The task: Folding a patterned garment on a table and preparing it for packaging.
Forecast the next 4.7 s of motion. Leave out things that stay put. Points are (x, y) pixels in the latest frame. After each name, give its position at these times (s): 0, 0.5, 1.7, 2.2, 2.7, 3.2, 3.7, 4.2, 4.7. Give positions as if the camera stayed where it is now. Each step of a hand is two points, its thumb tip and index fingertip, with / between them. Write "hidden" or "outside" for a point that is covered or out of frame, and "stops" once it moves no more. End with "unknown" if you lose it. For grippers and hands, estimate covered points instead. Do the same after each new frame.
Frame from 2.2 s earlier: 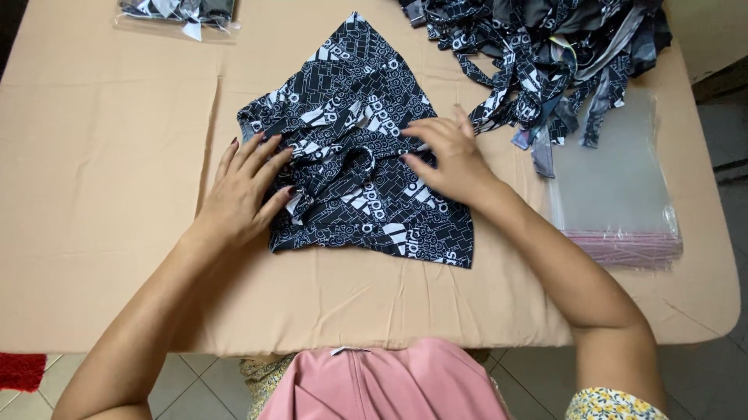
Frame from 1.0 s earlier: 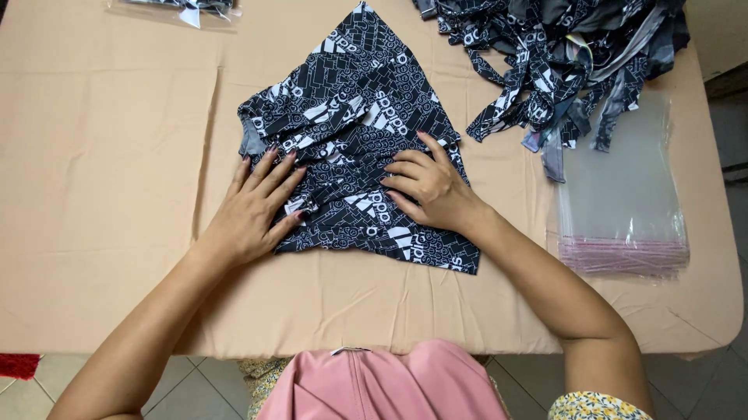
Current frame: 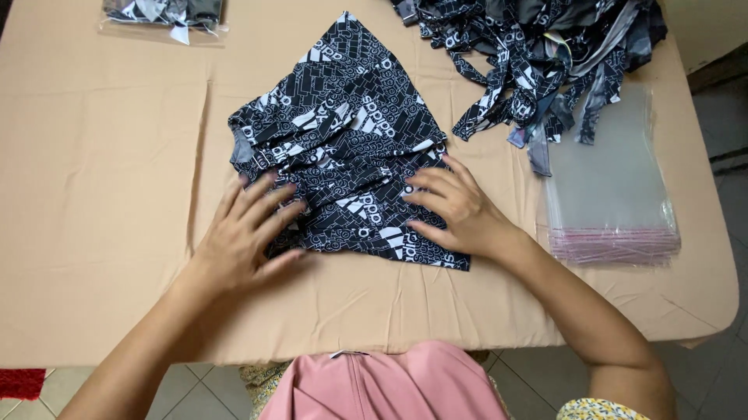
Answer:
left hand: (305, 252)/(305, 202) (282, 249)/(287, 235) (366, 179)/(355, 136) (366, 178)/(354, 131) unknown
right hand: (410, 222)/(406, 199) (455, 284)/(454, 247) (418, 103)/(422, 96) (416, 78)/(424, 60) (398, 49)/(399, 43) (316, 86)/(306, 64) (343, 56)/(348, 29) (341, 115)/(349, 106) (348, 125)/(354, 120)

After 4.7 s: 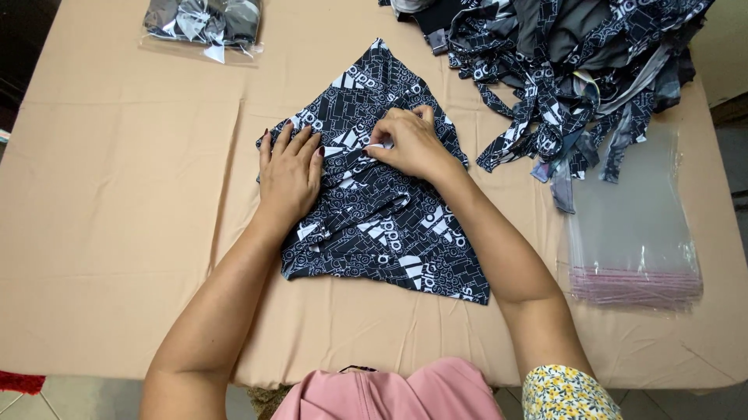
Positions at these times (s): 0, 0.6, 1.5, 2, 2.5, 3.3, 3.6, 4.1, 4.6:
left hand: (321, 151)/(320, 136) (315, 155)/(322, 136) (312, 152)/(318, 132) (326, 232)/(329, 199) (325, 231)/(325, 198) (335, 239)/(333, 210) (336, 239)/(334, 199) (325, 231)/(322, 192) (323, 229)/(317, 192)
right hand: (371, 153)/(377, 147) (373, 148)/(373, 135) (383, 152)/(380, 135) (408, 213)/(402, 200) (407, 187)/(406, 189) (390, 206)/(385, 187) (400, 190)/(393, 164) (444, 159)/(453, 127) (454, 197)/(460, 162)

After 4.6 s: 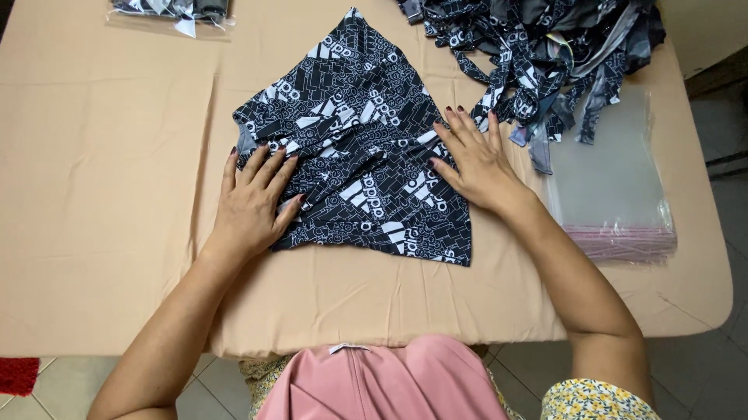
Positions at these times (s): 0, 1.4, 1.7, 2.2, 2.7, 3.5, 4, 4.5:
black-and-white Adidas-print garment: (356, 152) (354, 146) (352, 140) (347, 131) stops
left hand: (302, 196)/(294, 159) (286, 236)/(283, 224) (279, 230)/(278, 222) (262, 207)/(264, 177) (288, 208)/(294, 177) (315, 218)/(321, 184) (315, 218)/(320, 186) (285, 186)/(300, 158)
right hand: (433, 159)/(439, 125) (469, 255)/(464, 244) (485, 184)/(475, 175) (423, 109)/(415, 88) (422, 112)/(415, 91) (358, 198)/(345, 156) (399, 169)/(396, 129) (392, 157)/(388, 124)

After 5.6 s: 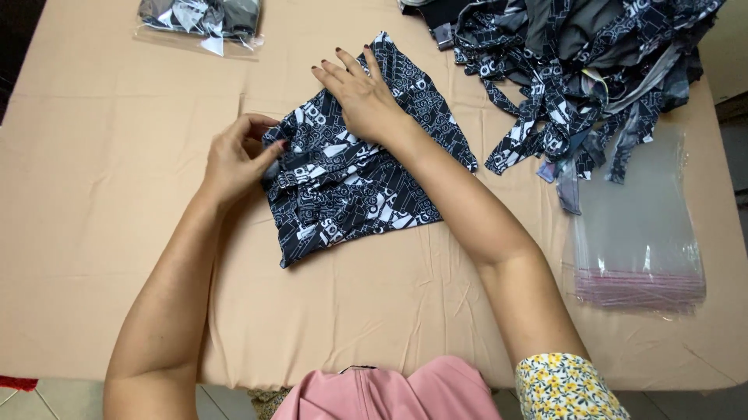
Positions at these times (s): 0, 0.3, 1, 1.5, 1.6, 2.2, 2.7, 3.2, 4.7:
black-and-white Adidas-print garment: (367, 161) (368, 158) (369, 164) (369, 176) (370, 176) (372, 181) stops
left hand: (283, 148)/(275, 127) (271, 151)/(278, 121) (276, 147)/(279, 120) (268, 160)/(273, 142) (263, 168)/(271, 149) (260, 176)/(276, 167) (330, 204)/(333, 170) (356, 179)/(357, 147) (364, 194)/(354, 156)
right hand: (358, 97)/(317, 68) (349, 94)/(326, 77) (387, 73)/(379, 75) (427, 77)/(422, 83) (439, 92)/(429, 96) (452, 186)/(446, 187) (451, 191)/(445, 188) (401, 170)/(398, 137) (410, 159)/(420, 122)

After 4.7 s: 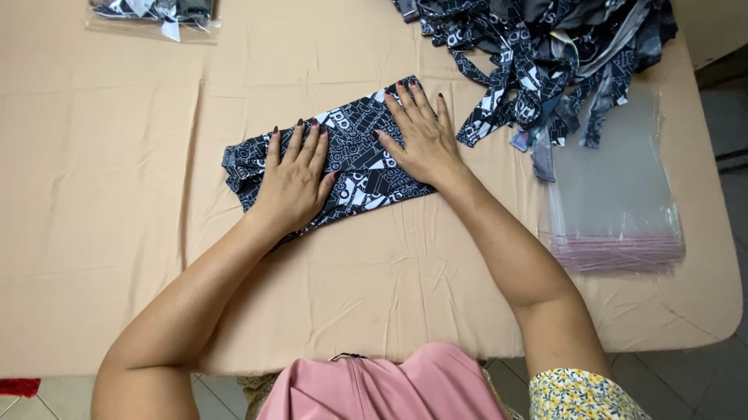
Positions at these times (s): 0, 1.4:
left hand: (336, 171)/(325, 134) (351, 166)/(335, 128)

